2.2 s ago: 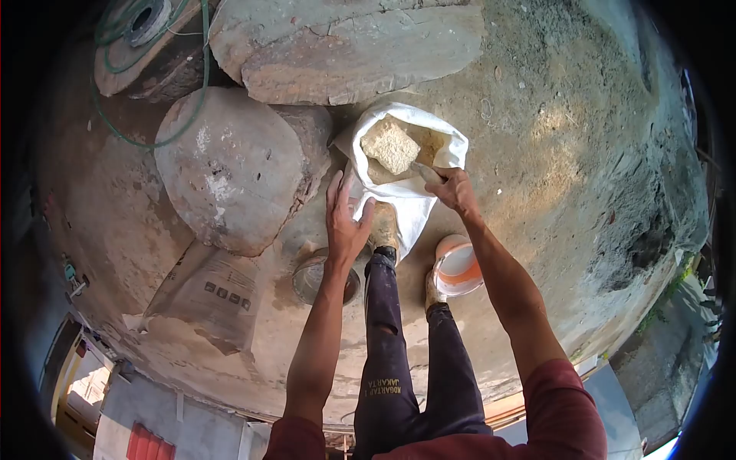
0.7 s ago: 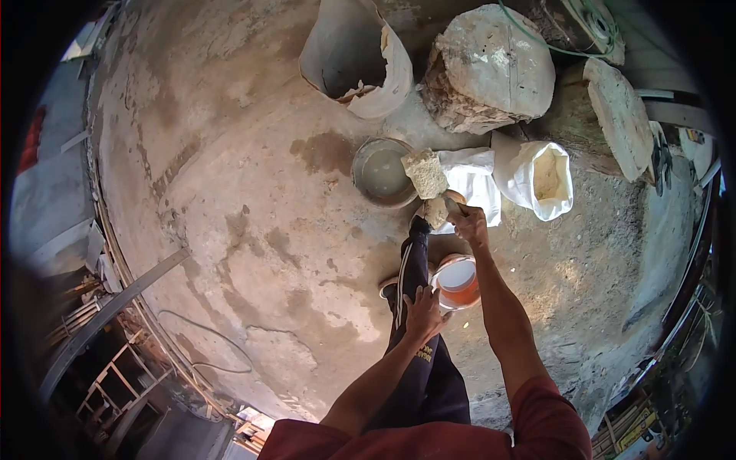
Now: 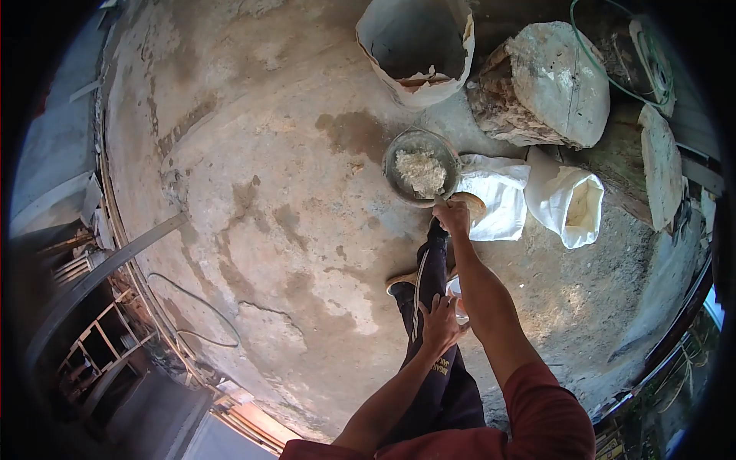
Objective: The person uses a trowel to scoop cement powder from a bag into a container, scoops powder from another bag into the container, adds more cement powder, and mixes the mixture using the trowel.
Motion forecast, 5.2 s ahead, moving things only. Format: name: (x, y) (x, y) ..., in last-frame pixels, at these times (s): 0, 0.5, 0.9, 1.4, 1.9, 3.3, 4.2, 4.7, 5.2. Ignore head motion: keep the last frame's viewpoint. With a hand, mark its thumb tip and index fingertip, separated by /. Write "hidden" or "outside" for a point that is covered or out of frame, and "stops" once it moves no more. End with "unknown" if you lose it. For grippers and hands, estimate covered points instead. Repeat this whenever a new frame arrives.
square-bladed metal trowel: (427, 179) (424, 192) (474, 220) (549, 408) (497, 408) (432, 49) (413, 88) (412, 76) (415, 65)
left hand: (469, 320)/(454, 296) (465, 315)/(451, 292) (437, 302)/(420, 284) (344, 300)/(334, 290) (250, 240)/(248, 232) (291, 99)/(280, 57) (292, 93)/(284, 65) (299, 101)/(289, 70) (294, 117)/(284, 85)
right hand: (436, 206)/(439, 213) (430, 203)/(432, 210) (487, 251)/(483, 260) (520, 429)/(520, 414) (467, 423)/(461, 414) (432, 56)/(443, 65) (403, 89)/(413, 91) (402, 74)/(414, 88) (402, 64)/(411, 75)

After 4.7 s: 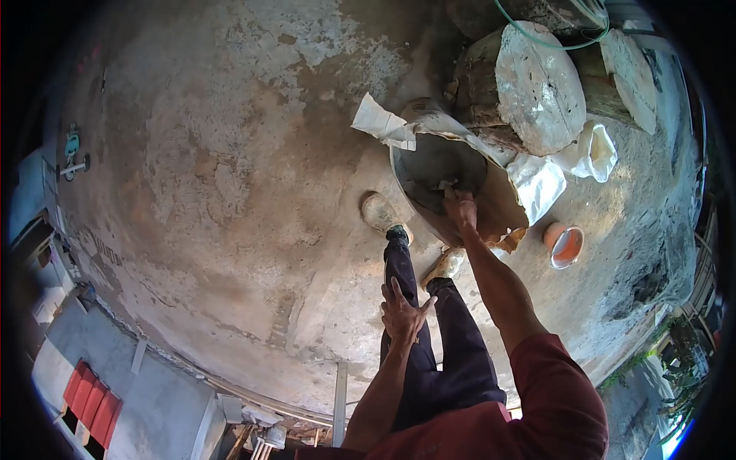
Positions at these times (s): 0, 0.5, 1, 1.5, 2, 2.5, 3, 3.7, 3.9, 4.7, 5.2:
square-bladed metal trowel: (446, 186) (442, 178) (436, 164) (431, 158) (432, 152) (455, 183) (511, 213) (562, 250) (545, 243) (495, 232) (496, 233)
left hand: (433, 297)/(392, 277) (436, 304)/(395, 285) (434, 301)/(393, 281) (433, 303)/(392, 283) (442, 308)/(402, 290) (452, 311)/(412, 295) (452, 310)/(412, 293) (445, 310)/(413, 288) (442, 313)/(411, 290) (430, 318)/(402, 294) (431, 317)/(403, 295)
right hand: (444, 196)/(453, 190) (439, 191)/(445, 186) (430, 174)/(444, 163) (431, 180)/(443, 171) (442, 184)/(451, 175) (470, 228)/(477, 216) (518, 265)/(525, 255) (551, 290)/(553, 284) (534, 282)/(537, 277) (485, 258)/(486, 257) (486, 258)/(489, 256)

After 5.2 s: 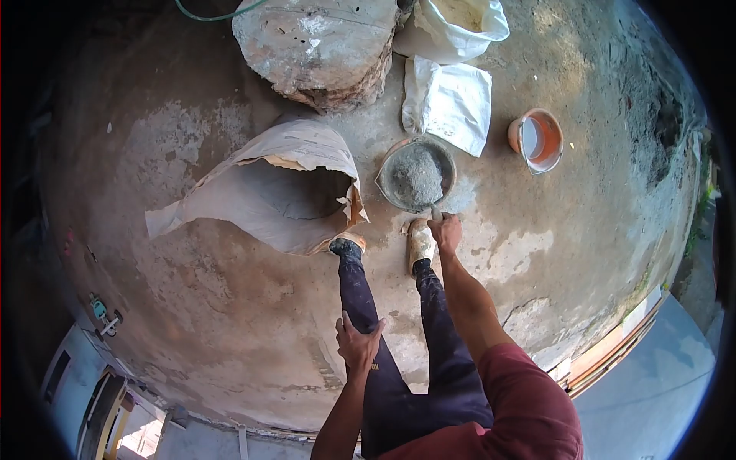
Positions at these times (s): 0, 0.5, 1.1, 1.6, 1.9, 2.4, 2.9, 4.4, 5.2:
square-bladed metal trowel: (427, 185) (424, 189) (421, 188) (415, 197) (418, 193) (435, 192) (291, 198) (327, 208) (319, 158)
left hand: (383, 320)/(343, 311) (383, 319)/(343, 310) (383, 318)/(342, 308) (382, 317)/(341, 308) (382, 316)/(342, 308) (375, 309)/(335, 308) (358, 305)/(323, 308) (336, 300)/(306, 302) (332, 301)/(300, 302)
right hand: (431, 219)/(437, 214) (428, 220)/(435, 216) (429, 219)/(434, 225) (428, 232)/(434, 235) (430, 230)/(433, 230) (462, 244)/(471, 253) (319, 201)/(319, 186) (319, 205)/(335, 192) (336, 180)/(339, 168)

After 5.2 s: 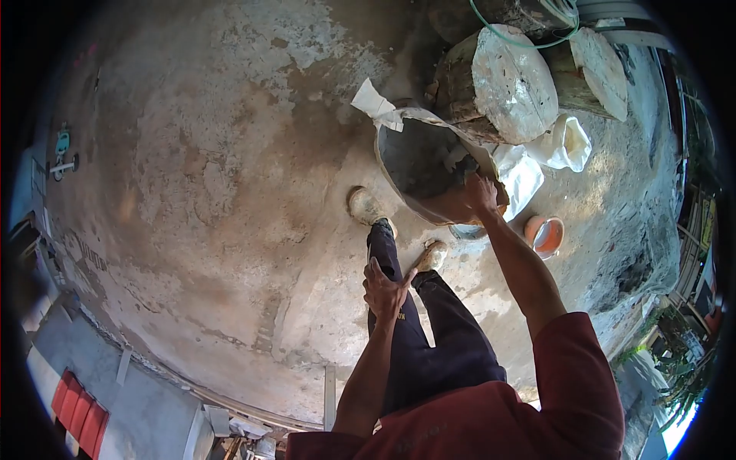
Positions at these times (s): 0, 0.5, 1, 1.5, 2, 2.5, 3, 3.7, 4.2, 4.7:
square-bladed metal trowel: (462, 164) (458, 162) (439, 166) (424, 163) (413, 153) (421, 151) (455, 186) (514, 205) (518, 229) (480, 226)
left hand: (413, 269)/(371, 256) (411, 267)/(370, 254) (409, 268)/(369, 254) (407, 265)/(367, 249) (406, 280)/(369, 261) (406, 291)/(368, 275) (419, 290)/(381, 275) (425, 292)/(388, 275) (423, 300)/(390, 278) (414, 304)/(385, 280)
right hand: (465, 188)/(469, 181) (472, 191)/(474, 183) (442, 188)/(449, 180) (425, 183)/(435, 171) (418, 171)/(428, 161) (437, 190)/(446, 176) (459, 225)/(465, 217) (518, 255)/(521, 243) (515, 268)/(518, 257) (469, 251)/(468, 250)

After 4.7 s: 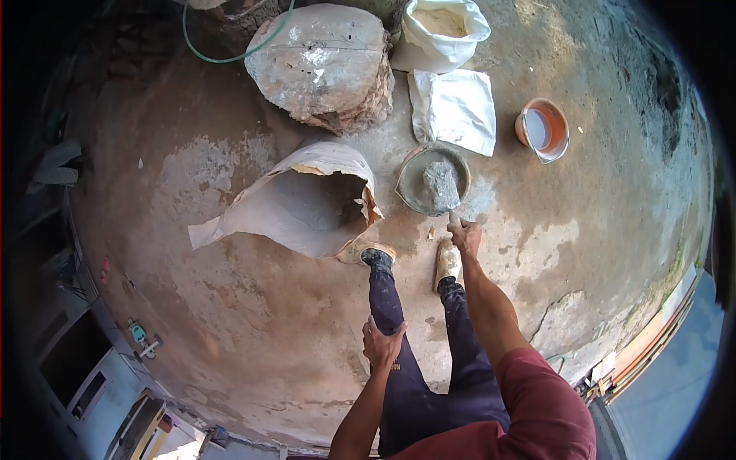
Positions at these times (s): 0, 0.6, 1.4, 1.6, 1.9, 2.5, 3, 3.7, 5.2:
square-bladed metal trowel: (443, 190) (447, 194) (459, 179) (444, 170) (443, 188) (566, 231) (627, 239) (635, 107) (460, 28)
right hand: (449, 223)/(452, 222) (453, 217)/(457, 220) (467, 201)/(472, 198) (458, 192)/(458, 190) (464, 212)/(461, 206) (567, 256)/(558, 258) (613, 261)/(608, 260) (646, 148)/(643, 147) (479, 36)/(477, 33)

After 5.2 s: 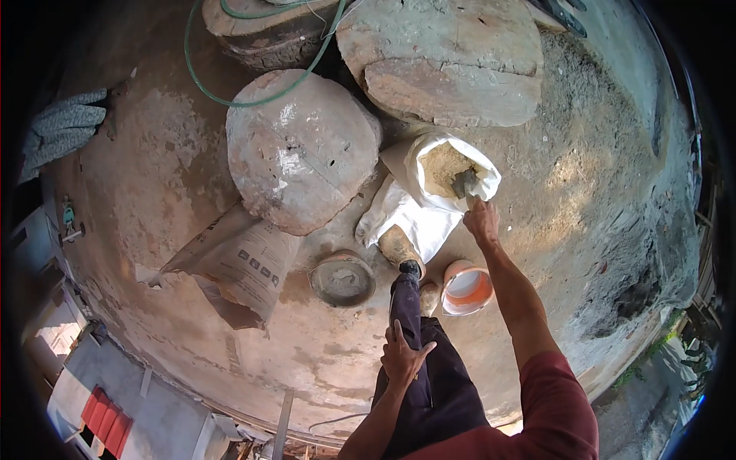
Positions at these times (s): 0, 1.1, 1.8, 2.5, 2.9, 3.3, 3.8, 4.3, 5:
square-bladed metal trowel: (466, 185) (463, 175) (442, 178) (464, 188) (462, 199) (432, 231) (367, 280) (350, 292) (343, 295)
left hand: (434, 342)/(394, 321) (430, 341)/(394, 319) (427, 345)/(391, 326) (443, 357)/(407, 342) (449, 361)/(413, 348) (445, 358)/(408, 345) (447, 361)/(410, 352) (444, 361)/(410, 353) (437, 361)/(404, 353)
right hand: (471, 209)/(475, 201) (460, 192)/(462, 178) (452, 203)/(454, 191) (477, 223)/(475, 213) (479, 236)/(477, 228) (462, 264)/(453, 250) (406, 298)/(403, 294) (377, 306)/(374, 288) (364, 304)/(368, 295)

